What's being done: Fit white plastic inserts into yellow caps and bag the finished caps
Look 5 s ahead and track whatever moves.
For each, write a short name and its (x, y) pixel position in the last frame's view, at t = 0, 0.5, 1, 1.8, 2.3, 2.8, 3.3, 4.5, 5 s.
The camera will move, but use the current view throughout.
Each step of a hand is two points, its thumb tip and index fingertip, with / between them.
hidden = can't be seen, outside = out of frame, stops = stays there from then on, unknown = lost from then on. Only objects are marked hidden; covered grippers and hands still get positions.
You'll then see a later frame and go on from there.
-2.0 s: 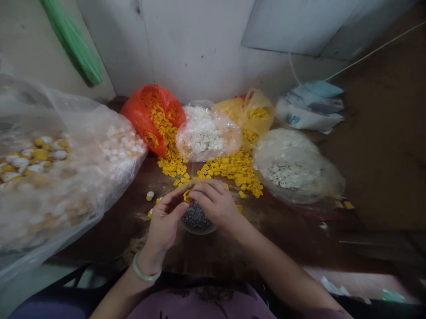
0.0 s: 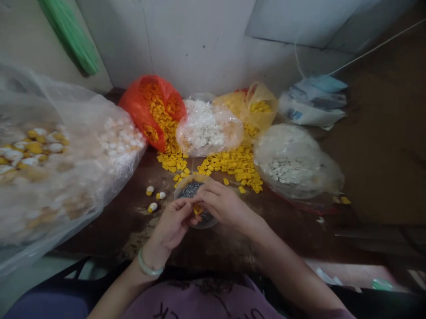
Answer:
yellow plastic cap: (198, 210) (197, 213) (197, 209) (187, 200) (190, 205) (186, 206) (192, 216) (200, 207) (204, 209)
left hand: (196, 204)/(197, 204) (197, 203)/(196, 210) (197, 202)/(197, 203) (186, 197)/(187, 193) (189, 201)/(193, 199) (185, 202)/(190, 200) (192, 209)/(194, 208) (199, 207)/(199, 199) (201, 207)/(201, 200)
right hand: (196, 200)/(191, 204) (195, 199)/(195, 205) (197, 200)/(193, 202) (235, 176)/(228, 171) unknown

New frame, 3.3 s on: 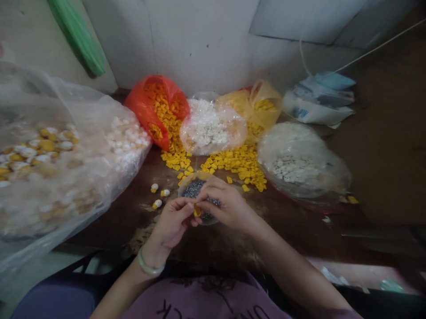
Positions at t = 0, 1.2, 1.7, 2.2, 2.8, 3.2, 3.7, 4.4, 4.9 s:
yellow plastic cap: (197, 212) (204, 203) (208, 205) (202, 198) (198, 199) (194, 198) (196, 199) (199, 198) (213, 206)
yellow plastic half shell: hidden hidden (215, 189) (202, 194) (198, 197) (194, 197) hidden hidden hidden
left hand: (197, 205)/(199, 205) (204, 203)/(203, 196) (206, 203)/(206, 197) (203, 199)/(200, 195) (199, 198)/(197, 194) (200, 201)/(195, 193) (197, 201)/(197, 194) (203, 199)/(198, 191) (215, 210)/(212, 202)
right hand: (196, 201)/(197, 206) (256, 186)/(257, 186) (215, 190)/(215, 186) (208, 198)/(207, 197) (205, 202)/(200, 201) (202, 204)/(196, 205) (192, 201)/(191, 192) (286, 176)/(280, 175) (213, 193)/(213, 192)

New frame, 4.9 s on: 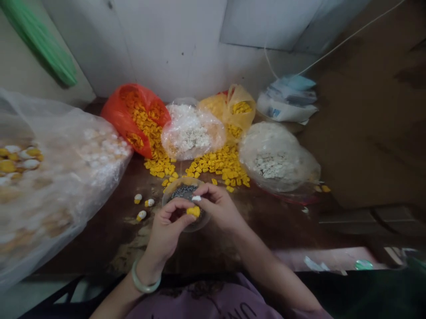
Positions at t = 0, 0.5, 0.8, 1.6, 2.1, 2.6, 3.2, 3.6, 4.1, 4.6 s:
yellow plastic cap: (193, 212) (187, 212) (192, 218) (185, 214) (178, 219) (174, 207) (165, 195) (169, 202) (129, 202) (126, 217)
white plastic insert: (196, 198) (197, 202) (194, 204) (188, 207) (182, 213) (181, 205) (171, 192) hidden hidden hidden
left hand: (195, 216)/(192, 208) (190, 215)/(187, 210) (193, 218)/(199, 217) (181, 211)/(188, 211) (176, 215)/(184, 214) (182, 207)/(180, 203) (170, 195)/(168, 191) (180, 206)/(172, 198) (138, 202)/(136, 198) (129, 213)/(129, 209)
right hand: (193, 198)/(194, 197) (197, 202)/(183, 196) (199, 209)/(179, 200) (190, 209)/(182, 202) (178, 214)/(183, 215) (192, 146)/(189, 146) (182, 185)/(180, 186) (183, 199)/(172, 193) (184, 193)/(178, 179) (164, 179)/(161, 182)

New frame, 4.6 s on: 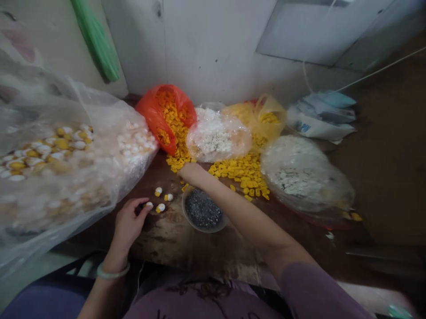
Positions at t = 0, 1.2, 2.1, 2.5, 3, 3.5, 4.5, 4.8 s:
yellow plastic cap: hidden (193, 205) (202, 209) (201, 208) (198, 205) (204, 206) (200, 204) (202, 203)
left hand: (150, 203)/(149, 199) (188, 201)/(192, 199) (203, 211)/(200, 204) (202, 211)/(197, 202) (198, 206)/(194, 201) (203, 207)/(201, 199) (200, 205)/(197, 198) (201, 204)/(198, 196)
right hand: (183, 177)/(181, 180) (208, 208)/(209, 212) (207, 206)/(201, 210) (205, 208)/(195, 204) (239, 190)/(235, 187) (228, 192)/(222, 187) (236, 181)/(235, 182) (229, 182)/(224, 173)

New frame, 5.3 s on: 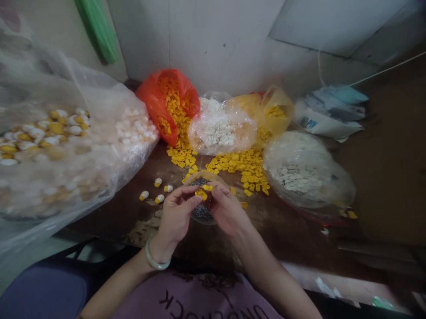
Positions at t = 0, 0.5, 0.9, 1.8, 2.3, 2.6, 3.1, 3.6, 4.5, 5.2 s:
yellow plastic cap: (201, 195) (200, 192) (197, 194) (198, 195) (193, 191) (196, 191) (196, 191) (194, 190) (207, 197) (220, 210)
yellow plastic half shell: (208, 188) (202, 190) (198, 193) hidden hidden hidden hidden hidden hidden hidden
left hand: (203, 197)/(195, 188) (200, 195)/(193, 190) (198, 195)/(193, 191) (197, 199)/(193, 198) (192, 190)/(188, 184) (197, 192)/(192, 186) (196, 192)/(191, 186) (196, 192)/(191, 186) (210, 201)/(203, 192) (219, 212)/(222, 209)
right hand: (213, 187)/(207, 187) (199, 194)/(204, 192) (196, 196)/(200, 196) (196, 200)/(204, 191) (226, 160)/(223, 159) (214, 142)/(212, 142) (216, 144)/(212, 141) (280, 163)/(275, 158) (286, 175)/(284, 174) (224, 205)/(217, 201)

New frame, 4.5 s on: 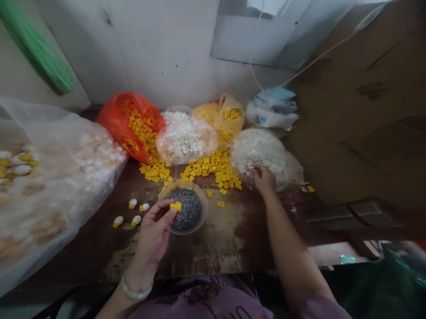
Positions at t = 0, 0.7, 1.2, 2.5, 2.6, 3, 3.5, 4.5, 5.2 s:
yellow plastic cap: (176, 206) (186, 216) (185, 224) (161, 205) (159, 204) (159, 206) (159, 211) hidden hidden
white plastic insert: hidden (191, 211) (186, 218) (164, 203) (162, 201) hidden hidden hidden hidden
left hand: (177, 210)/(172, 202) (185, 218)/(185, 214) (175, 224)/(186, 225) (163, 206)/(161, 201) (160, 205)/(158, 199) (163, 207)/(160, 200) (165, 212)/(160, 205) (136, 216)/(133, 212) (145, 209)/(148, 204)
right hand: (251, 168)/(250, 167) (190, 210)/(183, 208) (185, 225)/(190, 210) (185, 144)/(183, 141) (181, 147)/(179, 146) (166, 205)/(159, 201) (171, 207)/(159, 205) (174, 205)/(169, 203) (193, 206)/(187, 204)

